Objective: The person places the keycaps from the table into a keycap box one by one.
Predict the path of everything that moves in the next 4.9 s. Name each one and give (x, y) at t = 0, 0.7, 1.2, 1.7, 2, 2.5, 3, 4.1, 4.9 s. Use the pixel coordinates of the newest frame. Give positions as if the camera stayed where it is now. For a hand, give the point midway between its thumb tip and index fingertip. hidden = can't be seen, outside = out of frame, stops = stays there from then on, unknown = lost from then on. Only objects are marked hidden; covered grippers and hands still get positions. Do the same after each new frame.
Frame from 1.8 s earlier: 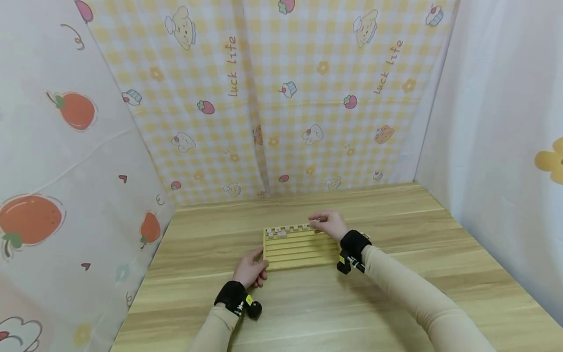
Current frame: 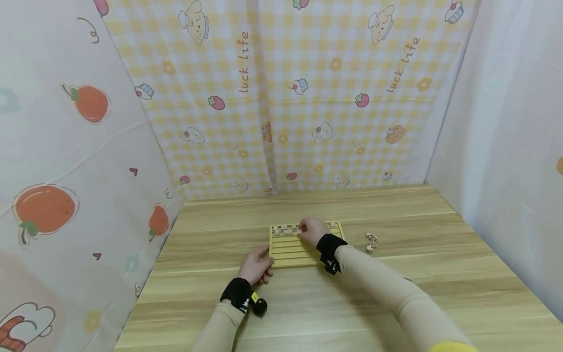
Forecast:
right hand: (297, 233) (297, 234) (298, 235) (327, 224) (361, 227) (315, 238) (304, 238) (353, 224) (372, 238)

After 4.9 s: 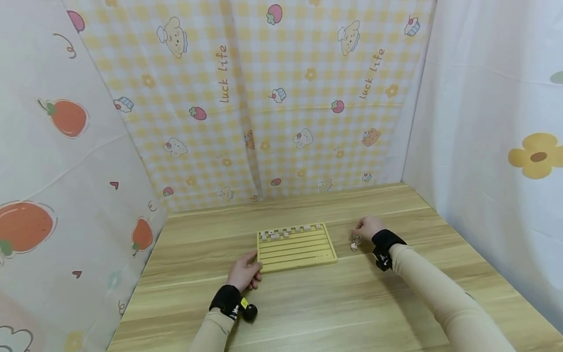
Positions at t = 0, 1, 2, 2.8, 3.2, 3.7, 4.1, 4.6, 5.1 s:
small pale keycap: (355, 233) (330, 217) (298, 227) (294, 231) stops
right hand: (353, 234) (327, 215) (295, 231) (291, 235) stops

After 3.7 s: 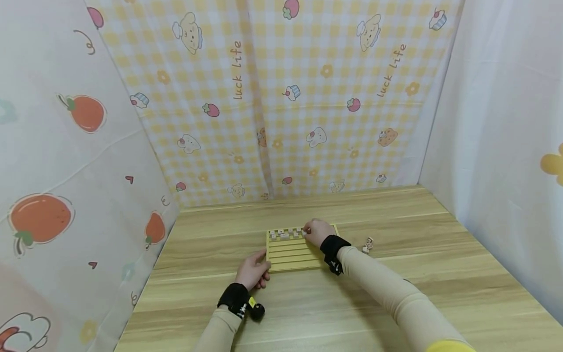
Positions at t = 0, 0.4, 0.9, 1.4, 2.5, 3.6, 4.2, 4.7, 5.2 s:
small pale keycap: (369, 240) (369, 240) (369, 240) (369, 240) hidden (356, 217) (343, 214) (339, 216) (331, 225)
right hand: (301, 234) (301, 234) (300, 234) (302, 234) (339, 225) (353, 218) (339, 215) (336, 217) (327, 226)

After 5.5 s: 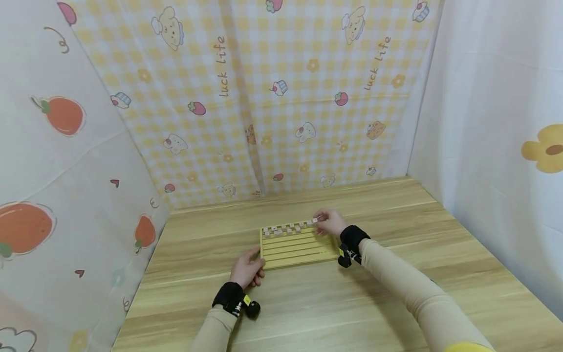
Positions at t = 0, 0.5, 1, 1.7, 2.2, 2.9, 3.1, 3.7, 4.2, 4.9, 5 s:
small pale keycap: (315, 220) (314, 220) (310, 223) (306, 228) stops
small pale keycap: (358, 243) (358, 243) (358, 243) (358, 243) (358, 243) (358, 243) (358, 243) (357, 239) (349, 226) (339, 203) (335, 205)
right hand: (312, 223) (311, 220) (307, 227) (302, 231) (303, 230) (335, 223) (350, 234) (357, 245) (349, 229) (338, 201) (334, 203)

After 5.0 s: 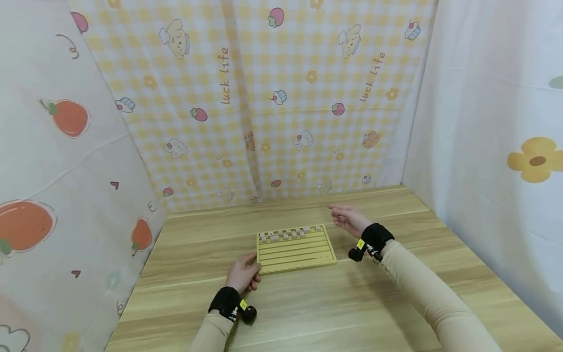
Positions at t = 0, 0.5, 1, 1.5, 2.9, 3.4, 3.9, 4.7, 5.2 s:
small pale keycap: (332, 210) (327, 218) (320, 218) (311, 232) stops
small pale keycap: hidden hidden hidden hidden hidden hidden hidden (376, 259) (334, 223)
right hand: (330, 209) (322, 219) (316, 220) (308, 234) (310, 235) (310, 234) (340, 240) (372, 261) (331, 224)

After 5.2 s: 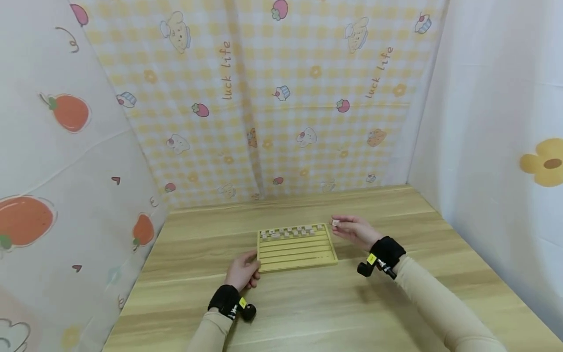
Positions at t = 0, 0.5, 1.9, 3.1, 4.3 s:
small pale keycap: (335, 223) (327, 215) (329, 221) (319, 228) (320, 229)
right hand: (332, 224) (324, 216) (323, 222) (317, 232) (316, 232)

